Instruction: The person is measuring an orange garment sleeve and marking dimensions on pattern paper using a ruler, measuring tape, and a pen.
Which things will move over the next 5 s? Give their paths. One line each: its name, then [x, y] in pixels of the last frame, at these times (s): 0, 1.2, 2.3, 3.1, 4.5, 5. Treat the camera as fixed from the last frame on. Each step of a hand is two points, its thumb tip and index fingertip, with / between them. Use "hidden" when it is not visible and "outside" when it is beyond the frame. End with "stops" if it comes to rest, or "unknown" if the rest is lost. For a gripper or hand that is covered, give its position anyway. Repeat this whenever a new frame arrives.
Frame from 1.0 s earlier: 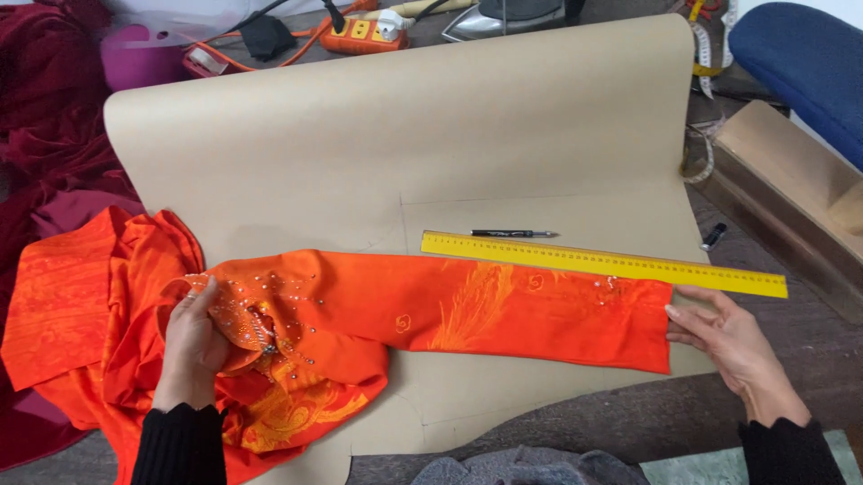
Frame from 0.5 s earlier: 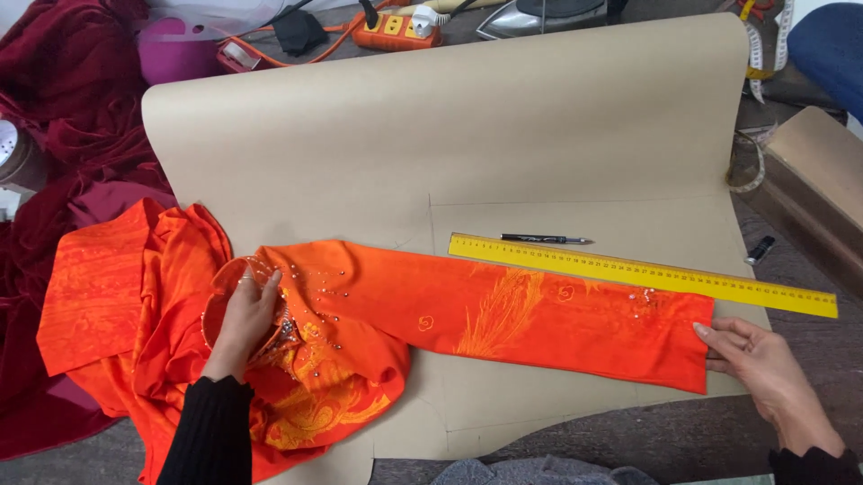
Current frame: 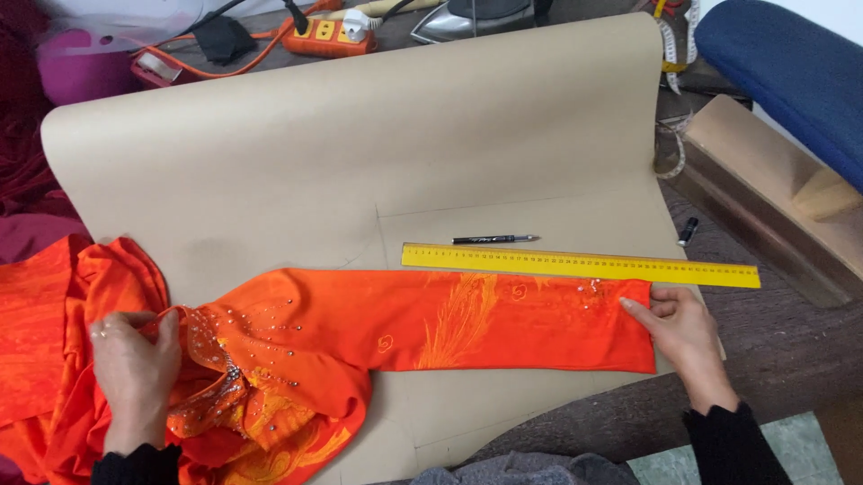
orange embroidered garment: [280, 348] [295, 356] [325, 350] [336, 352] [340, 359] [340, 359]
left hand: [178, 313]/[162, 317] [193, 310]/[192, 310] [232, 262]/[218, 284] [233, 333]/[230, 317] [223, 358]/[216, 338] [200, 347]/[201, 345]
right hand: [627, 302]/[652, 299] [674, 300]/[675, 286] [707, 323]/[704, 332] [703, 324]/[707, 334] [702, 320]/[706, 329] [701, 321]/[704, 326]

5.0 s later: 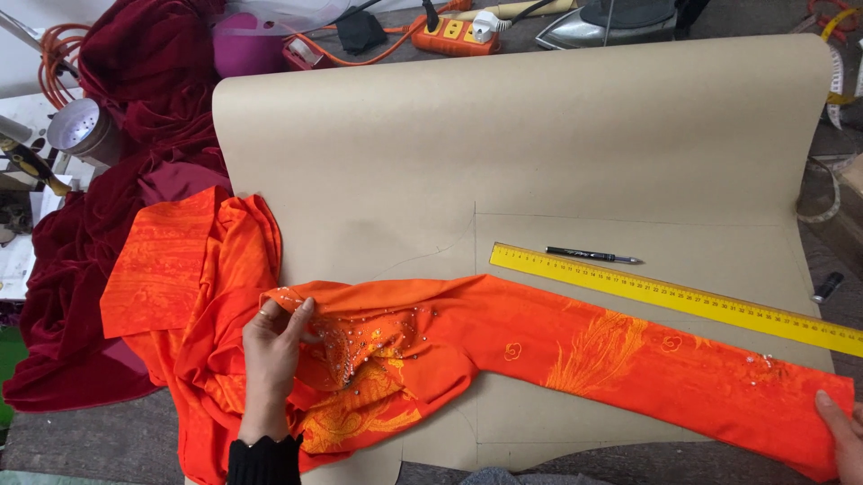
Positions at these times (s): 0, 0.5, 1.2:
left hand: [309, 303]/[310, 301] [301, 311]/[280, 274] [300, 322]/[289, 287]

